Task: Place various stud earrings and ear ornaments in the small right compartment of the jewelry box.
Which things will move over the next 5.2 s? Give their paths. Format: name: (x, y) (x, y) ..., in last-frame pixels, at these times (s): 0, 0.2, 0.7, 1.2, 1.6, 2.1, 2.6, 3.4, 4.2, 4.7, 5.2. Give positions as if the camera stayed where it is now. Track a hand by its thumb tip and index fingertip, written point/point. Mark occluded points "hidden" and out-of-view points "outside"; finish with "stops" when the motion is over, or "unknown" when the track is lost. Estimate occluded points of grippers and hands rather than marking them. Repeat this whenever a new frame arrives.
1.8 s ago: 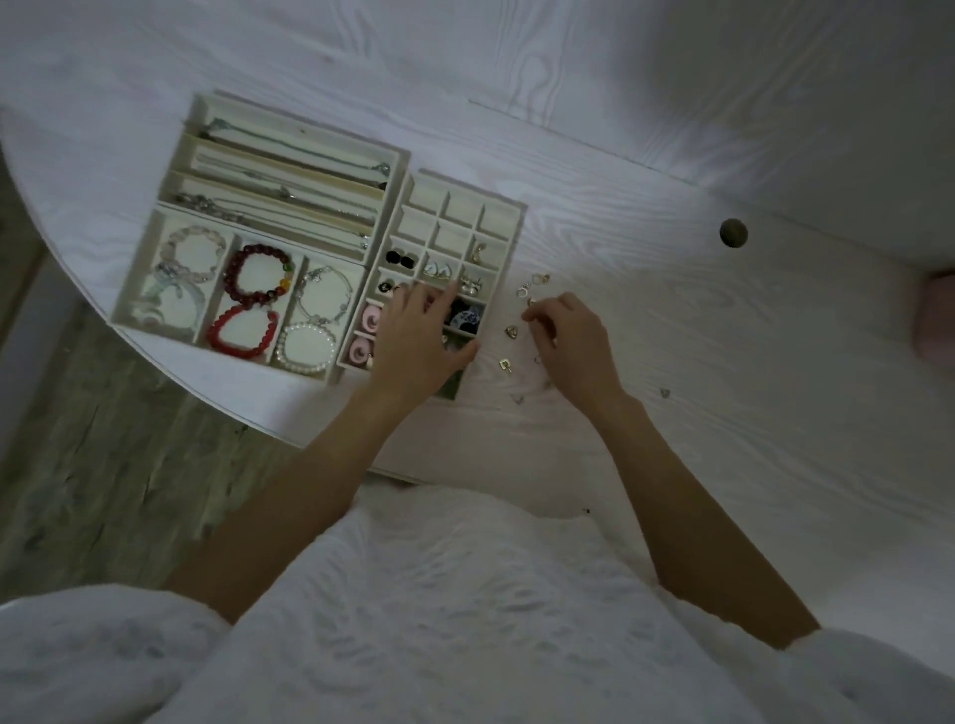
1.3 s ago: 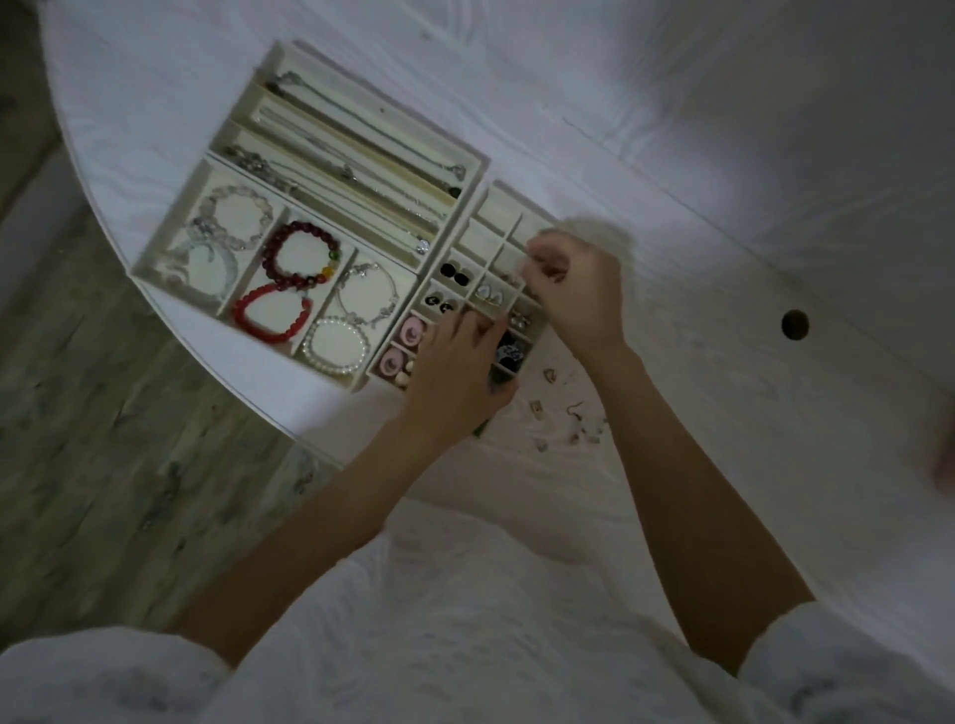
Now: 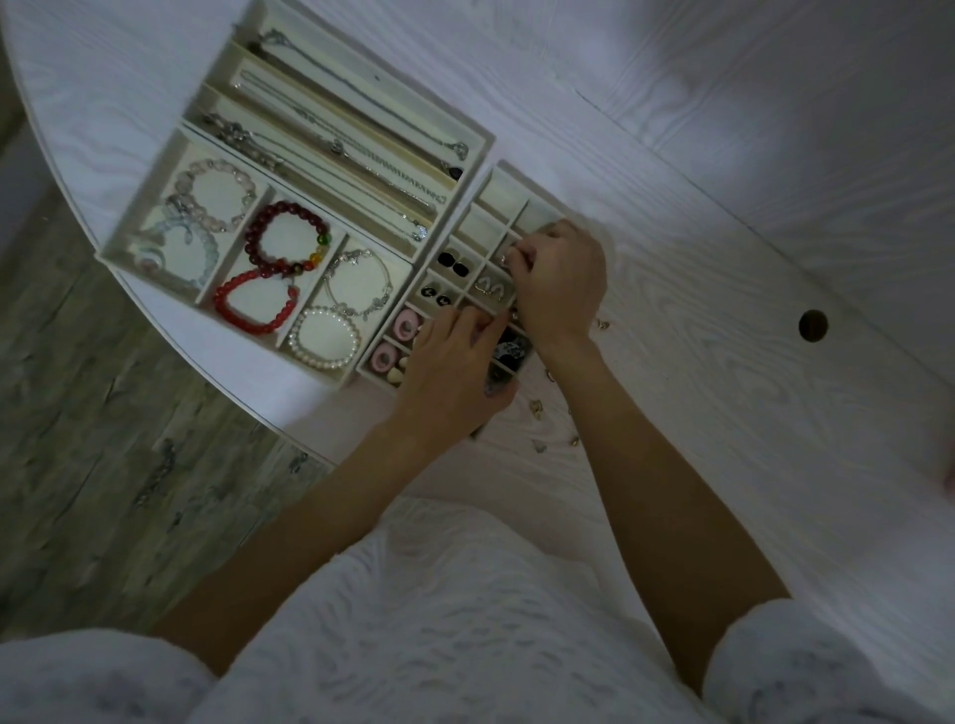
gold rectangular stud earring: (537, 408) (537, 408) (537, 408) (537, 408) (533, 407) (559, 271) (523, 263) (514, 260) hidden hidden hidden
left hand: (504, 378)/(493, 314) (505, 379)/(490, 318) (509, 378)/(494, 315) (514, 375)/(491, 314) (521, 378)/(494, 314) (520, 375)/(496, 312) (499, 335)/(490, 299) (433, 258)/(437, 232) (514, 263)/(512, 248) (526, 238)/(518, 232) (520, 258)/(507, 247)
right hand: (513, 241)/(512, 256) (533, 254)/(526, 259) (525, 274)/(509, 274) (600, 344)/(595, 334) (528, 425)/(545, 417) (568, 273)/(561, 278) (546, 251)/(544, 244) (533, 245)/(522, 249) (552, 283)/(553, 262) (559, 280)/(555, 261) (540, 275)/(541, 261)

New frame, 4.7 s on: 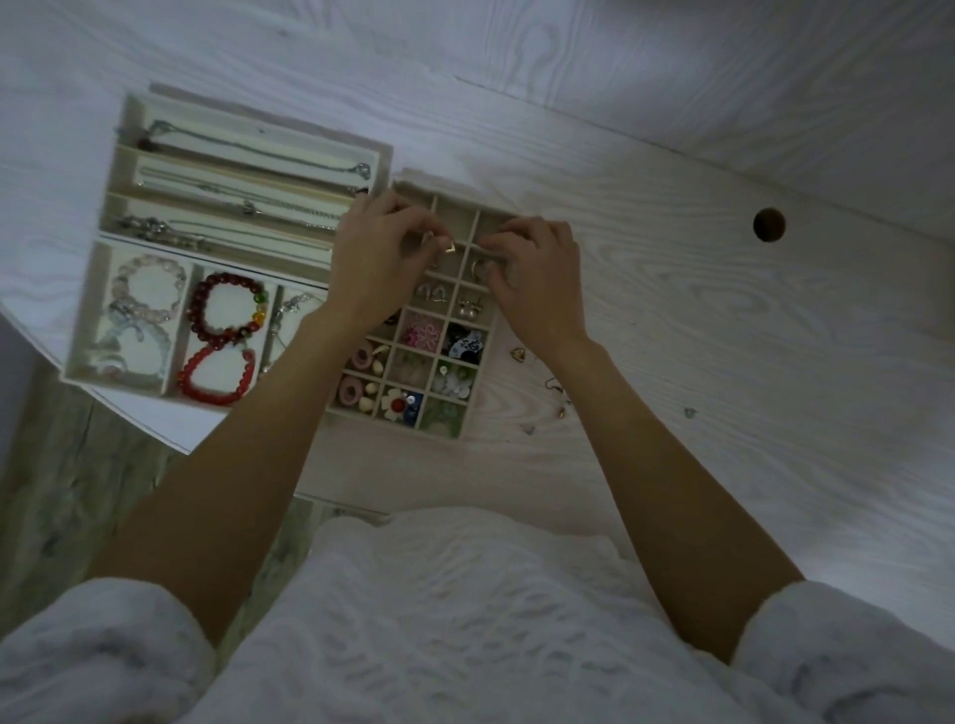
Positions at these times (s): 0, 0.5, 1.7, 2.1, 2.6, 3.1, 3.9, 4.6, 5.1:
left hand: (444, 234)/(438, 231) (449, 255)/(435, 248) (451, 254)/(451, 246) (427, 241)/(439, 244) (394, 266)/(379, 245) (419, 284)/(406, 263) stops
right hand: (492, 264)/(484, 247) (474, 265)/(471, 251) (466, 257)/(465, 247) (467, 255)/(466, 247) (453, 248)/(467, 253) (450, 236)/(462, 236) (443, 257)/(454, 250) (458, 258)/(452, 248) (445, 267)/(441, 254)

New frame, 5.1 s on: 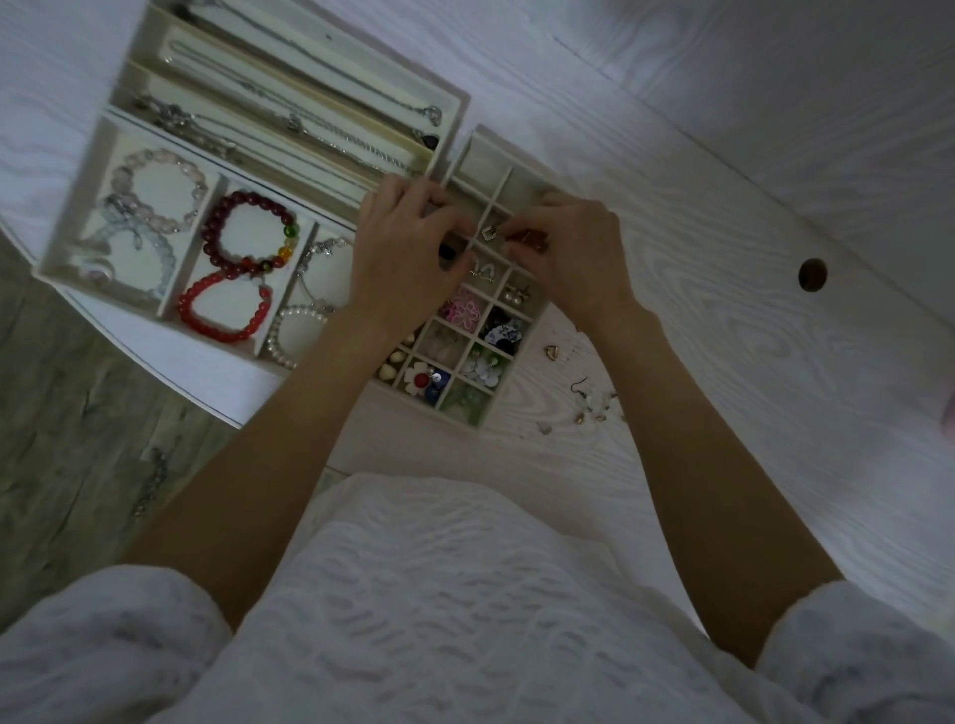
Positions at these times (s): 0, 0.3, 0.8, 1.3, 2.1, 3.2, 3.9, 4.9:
gold crescent earring: (625, 417) (625, 417) (625, 417) hidden hidden hidden hidden (643, 409)
left hand: (468, 250)/(455, 231) (468, 251)/(455, 232) (469, 252)/(456, 232) (466, 257)/(458, 234) (485, 239)/(473, 237) (483, 236)/(479, 235) (486, 244)/(483, 240) (519, 344)/(527, 306)
right hand: (504, 244)/(501, 229) (504, 243)/(504, 231) (506, 227)/(495, 223) (528, 252)/(529, 224) (521, 258)/(518, 259) (523, 260)/(518, 260) (525, 258)/(514, 256) (633, 413)/(642, 385)

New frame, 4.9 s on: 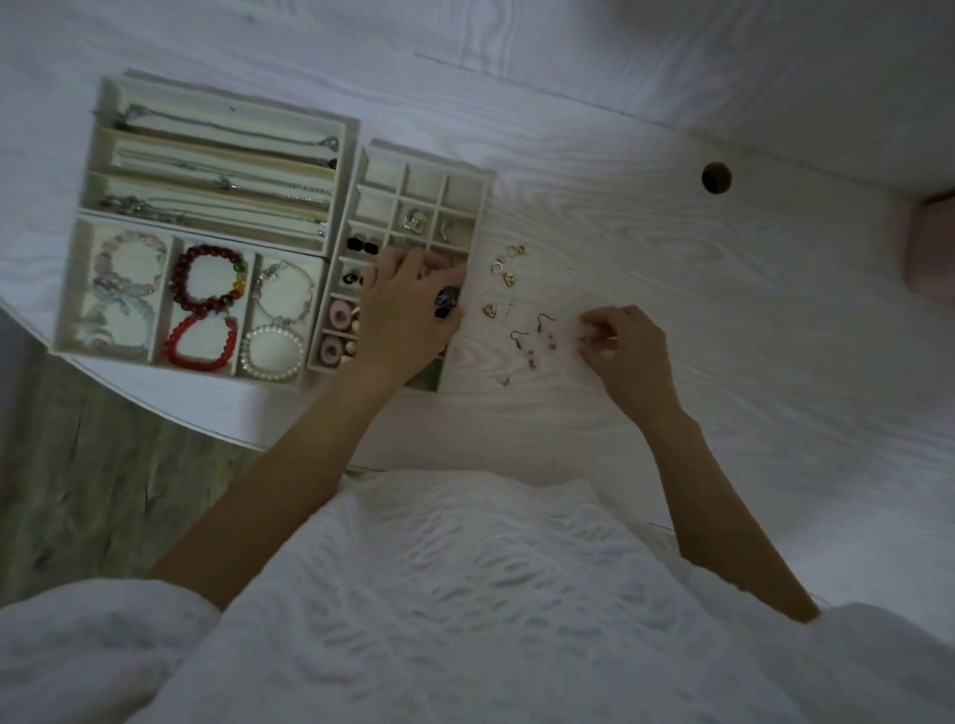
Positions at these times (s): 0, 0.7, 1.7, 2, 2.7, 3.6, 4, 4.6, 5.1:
gold crescent earring: (585, 337) (493, 246) (456, 227) stops
gold triangular stud earring: (509, 279) (509, 279) (509, 279) (509, 279) (509, 279) (515, 275) (522, 269) (367, 206) (358, 206)
left hand: (455, 309)/(453, 275) (454, 310)/(452, 279) (421, 267)/(415, 238) (419, 260)/(417, 240) (416, 258)/(415, 240) (464, 289)/(429, 244) (463, 288)/(431, 245) (342, 241)/(327, 217) (326, 236)/(322, 221)
right hand: (583, 346)/(584, 319) (497, 247)/(500, 245) (471, 205)/(464, 209) (477, 217)/(471, 221) (486, 205)/(490, 210) (514, 282)/(518, 262) (521, 272)/(525, 271) (369, 204)/(371, 203) (374, 200)/(373, 195)

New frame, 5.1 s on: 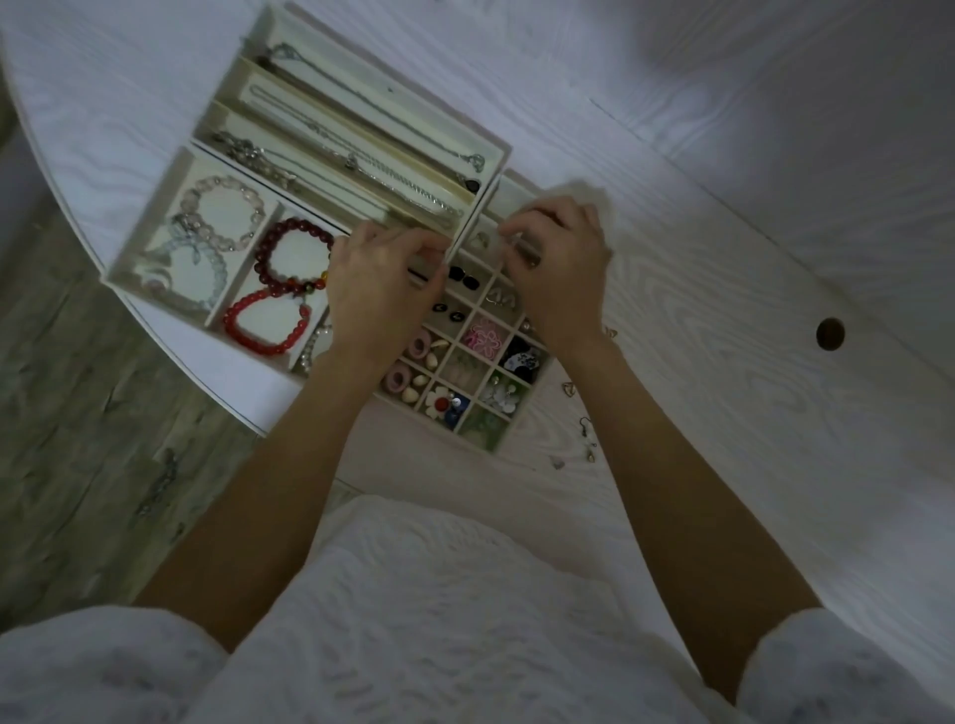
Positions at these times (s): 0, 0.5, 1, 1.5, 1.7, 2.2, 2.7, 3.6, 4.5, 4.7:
gold triangular stud earring: (569, 388) (569, 388) (569, 388) hidden hidden hidden (595, 363) (497, 244) (492, 251) (494, 251)
left hand: (440, 261)/(441, 242) (442, 265)/(439, 253) (442, 262)/(439, 252) (442, 264)/(439, 253) (443, 262)/(435, 248) (565, 391)/(571, 368) (559, 382)/(567, 379) (496, 234)/(493, 227) (491, 248)/(486, 224) (498, 244)/(494, 221)
right hand: (503, 241)/(503, 235) (474, 243)/(482, 232) (471, 246)/(491, 239) (486, 233)/(496, 242) (509, 230)/(518, 236) (630, 409)/(649, 381) (635, 399)/(645, 371) (571, 286)/(608, 232) (555, 277)/(600, 227) (556, 278)/(599, 229)

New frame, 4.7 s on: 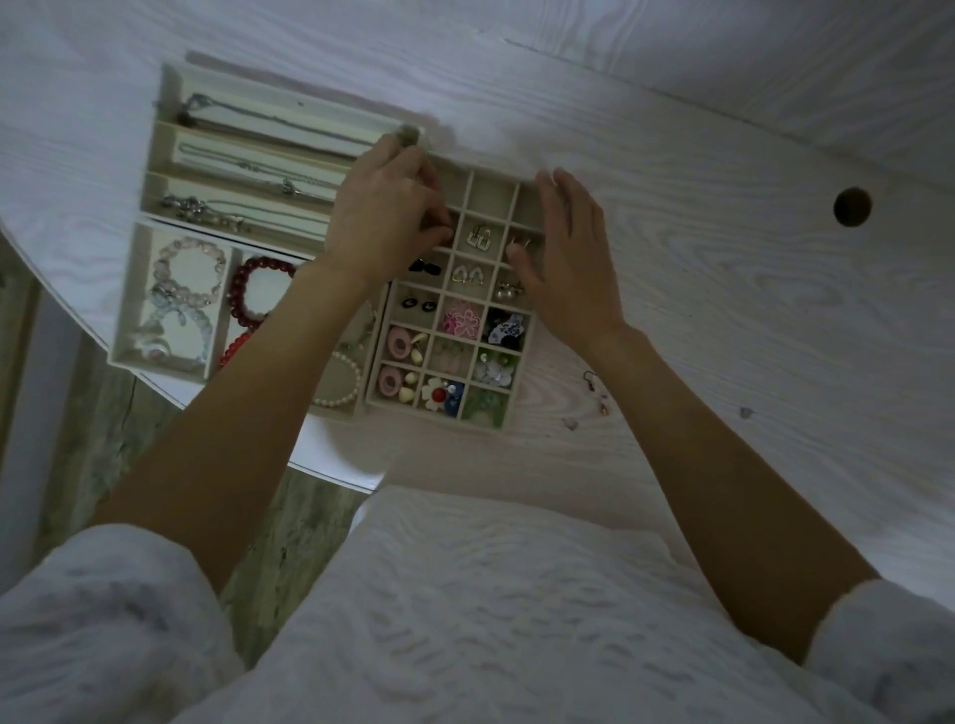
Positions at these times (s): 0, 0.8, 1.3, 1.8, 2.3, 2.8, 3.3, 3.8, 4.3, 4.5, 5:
left hand: (448, 223)/(439, 200) (444, 226)/(433, 207) (439, 224)/(432, 215) (429, 216)/(415, 202) (431, 213)/(424, 202) (427, 211)/(420, 196) (431, 211)/(419, 196) (429, 215)/(422, 200) (407, 288)/(407, 249) (400, 280)/(402, 248) (397, 283)/(404, 251)
right hand: (517, 240)/(548, 174) (517, 240)/(548, 173) (518, 241)/(547, 177) (518, 242)/(547, 175) (519, 241)/(548, 174) (519, 238)/(552, 170) (520, 238)/(550, 172) (520, 241)/(549, 172) (602, 374)/(626, 344) (591, 359)/(603, 348) (581, 360)/(584, 356)

